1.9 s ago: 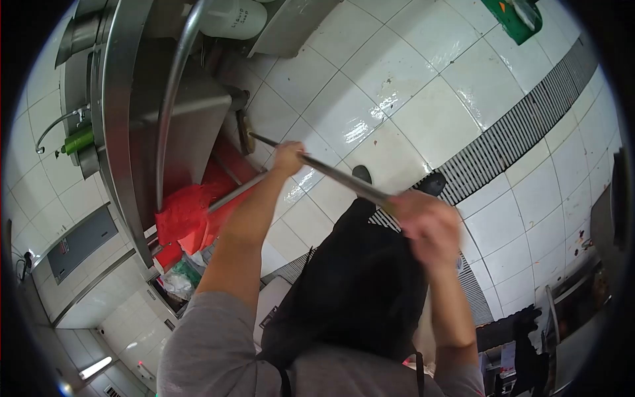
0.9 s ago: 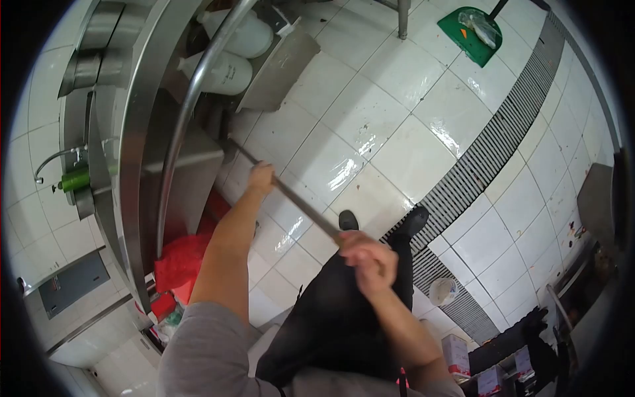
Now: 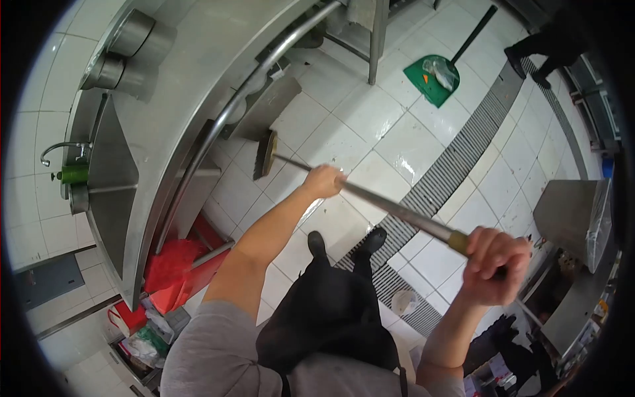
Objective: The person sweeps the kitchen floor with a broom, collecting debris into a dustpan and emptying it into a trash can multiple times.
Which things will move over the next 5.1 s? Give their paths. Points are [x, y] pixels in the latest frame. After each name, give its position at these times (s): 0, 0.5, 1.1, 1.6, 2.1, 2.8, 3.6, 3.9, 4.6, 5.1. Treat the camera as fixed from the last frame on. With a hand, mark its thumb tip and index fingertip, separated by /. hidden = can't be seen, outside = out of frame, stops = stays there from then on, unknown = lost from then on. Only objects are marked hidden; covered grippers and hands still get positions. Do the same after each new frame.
long-handled broom: [355, 190] [411, 205] [367, 223] [312, 285] [412, 241] [447, 137] [474, 31] [549, 59] [525, 44] hidden
left hand: [339, 178]/[340, 180] [389, 197]/[387, 196] [358, 206]/[355, 203] [318, 258]/[319, 253] [425, 203]/[420, 202] [418, 159]/[411, 166] [431, 62]/[422, 62] [511, 94]/[500, 90] [494, 81]/[490, 79] [551, 53]/[549, 53]
right hand: [522, 258]/[500, 261] [551, 338]/[529, 343] [530, 359]/[508, 353] outside/[491, 386] unknown

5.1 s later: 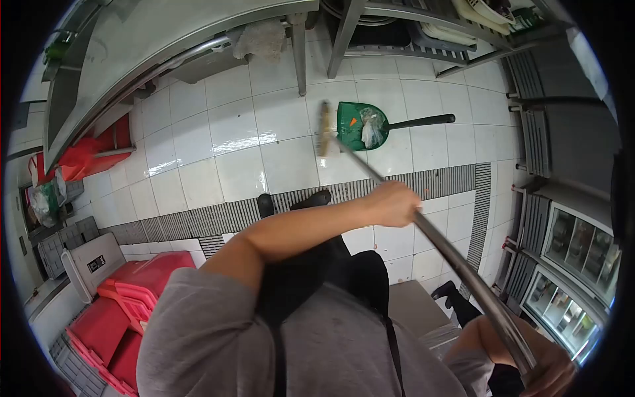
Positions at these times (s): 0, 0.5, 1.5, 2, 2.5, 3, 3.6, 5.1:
long-handled broom: [423, 223] [340, 204] [240, 200] [277, 258] [257, 256] [265, 279] [276, 231] [391, 236]
left hand: [408, 211]/[408, 210] [342, 200]/[339, 197] [267, 187]/[267, 184] [320, 232]/[320, 229] [293, 239]/[293, 236] [302, 251]/[302, 246] [314, 221]/[312, 214] [383, 228]/[378, 223]

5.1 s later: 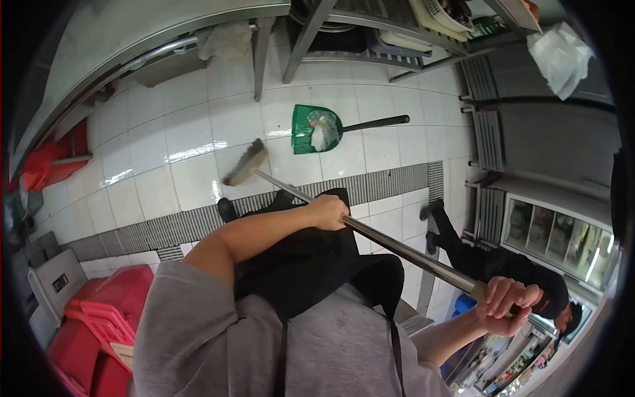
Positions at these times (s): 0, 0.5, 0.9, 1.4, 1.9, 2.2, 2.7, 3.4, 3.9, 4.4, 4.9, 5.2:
long-handled broom: [356, 225] [400, 227] [379, 206] [363, 219] [400, 229] [387, 216] [382, 212] [409, 209] [203, 160] [241, 172] [231, 114] [283, 136]
green dustpan with black handle: [317, 129] [317, 129] [317, 129] [317, 129] [317, 129] [317, 129] [317, 129] [317, 129] [327, 133] [325, 139] [360, 195] [409, 275]
left hand: [344, 223]/[339, 218] [386, 218]/[374, 214] [363, 204]/[360, 199] [350, 215]/[344, 210] [381, 217]/[375, 210] [371, 213]/[366, 206] [363, 205]/[358, 199] [382, 200]/[375, 195] [252, 151]/[244, 166] [211, 160]/[208, 178] [257, 121]/[251, 131] [291, 158]/[280, 165]
right hand: [530, 313]/[522, 307] [537, 354]/[529, 356] [532, 294]/[521, 291] [534, 304]/[524, 300] [538, 356]/[534, 350] [530, 318]/[523, 309] [526, 305]/[518, 298] [576, 295]/[574, 258] [407, 115]/[411, 111] [366, 182]/[365, 187] [355, 271]/[353, 275] [370, 354]/[368, 352]

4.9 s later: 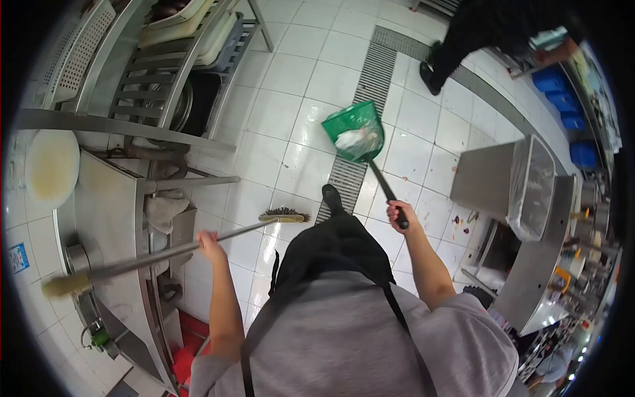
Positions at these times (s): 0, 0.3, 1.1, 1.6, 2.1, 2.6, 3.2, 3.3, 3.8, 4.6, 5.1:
long-handled broom: [189, 247] [217, 218] [248, 214] [287, 201] [335, 171] [371, 191] [398, 236] [406, 259] [441, 254] [470, 202] [416, 194]
green dustpan with black handle: [356, 133] [465, 141] [527, 200] [542, 199] [553, 221] [427, 285] [396, 285] stops
left hand: [202, 230]/[207, 237] [239, 217]/[242, 227] [274, 219]/[275, 230] [310, 210]/[307, 221] [345, 195]/[338, 201] [373, 212]/[365, 216] [390, 258]/[381, 254] [393, 267]/[390, 262] [405, 233]/[401, 230] [442, 208]/[438, 207] [380, 203]/[377, 202]
right hand: [392, 202]/[395, 205] [474, 260]/[471, 260] [468, 267]/[471, 269] [460, 278]/[463, 279] [461, 314]/[460, 311] [391, 335]/[390, 338] [473, 322]/[474, 314] [509, 323]/[505, 304] [523, 346]/[514, 325] [566, 271]/[567, 262] [529, 216]/[523, 214]

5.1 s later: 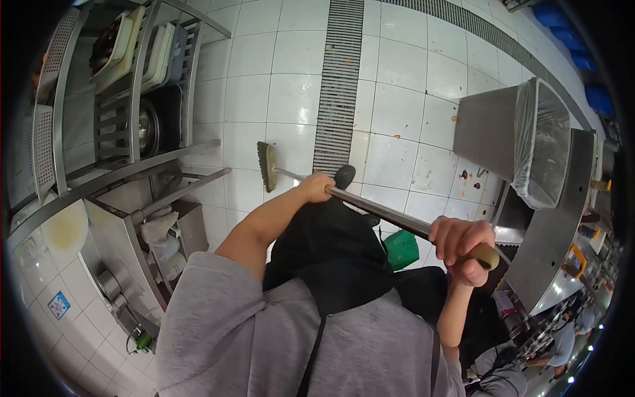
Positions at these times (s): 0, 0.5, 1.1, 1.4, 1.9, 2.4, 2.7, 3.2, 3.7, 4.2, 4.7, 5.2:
long-handled broom: [343, 197] [423, 206] [411, 129] [473, 215] [450, 244] [470, 220] [489, 267] [451, 275] [494, 307] [489, 281] [501, 244] [548, 200]
left hand: [335, 191]/[332, 190] [424, 195]/[412, 192] [395, 126]/[391, 118] [449, 209]/[447, 203] [430, 228]/[423, 225] [436, 187]/[436, 183] [460, 238]/[461, 233] [417, 245]/[413, 241] [476, 288]/[476, 284] [459, 248]/[460, 244] [469, 211]/[469, 206] [511, 180]/[513, 177]
right hand: [475, 269]/[473, 255] [501, 390]/[508, 369] [504, 258]/[504, 254] outside/[526, 388] [512, 387]/[511, 372] [508, 350]/[509, 343] [516, 367]/[517, 361] [512, 349]/[510, 338] outside [514, 369]/[511, 360] [524, 343]/[524, 336] [571, 320]/[568, 319]

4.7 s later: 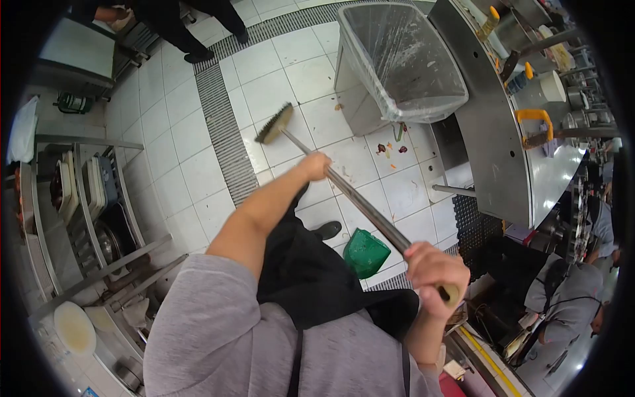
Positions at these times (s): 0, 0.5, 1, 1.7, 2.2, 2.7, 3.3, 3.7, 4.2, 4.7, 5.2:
long-handled broom: [338, 182] [349, 89] [359, 114] [385, 192] [482, 269] [464, 309] [448, 342] [462, 263] [440, 178] [467, 231] [450, 185]
left hand: [333, 176]/[330, 171] [345, 114]/[347, 109] [355, 142]/[353, 139] [364, 194]/[360, 190] [449, 257]/[447, 253] [439, 279]/[438, 276] [431, 303]/[431, 299] [438, 228]/[437, 224] [419, 157]/[419, 153] [435, 225]/[431, 218] [429, 168]/[429, 164]
right hand: [432, 296]/[428, 283] [491, 177]/[487, 184] [482, 144]/[471, 157] [484, 333]/[467, 319] outside outside outside [456, 370]/[455, 365] [448, 257]/[452, 250] [520, 328]/[509, 332] [462, 272]/[462, 265]

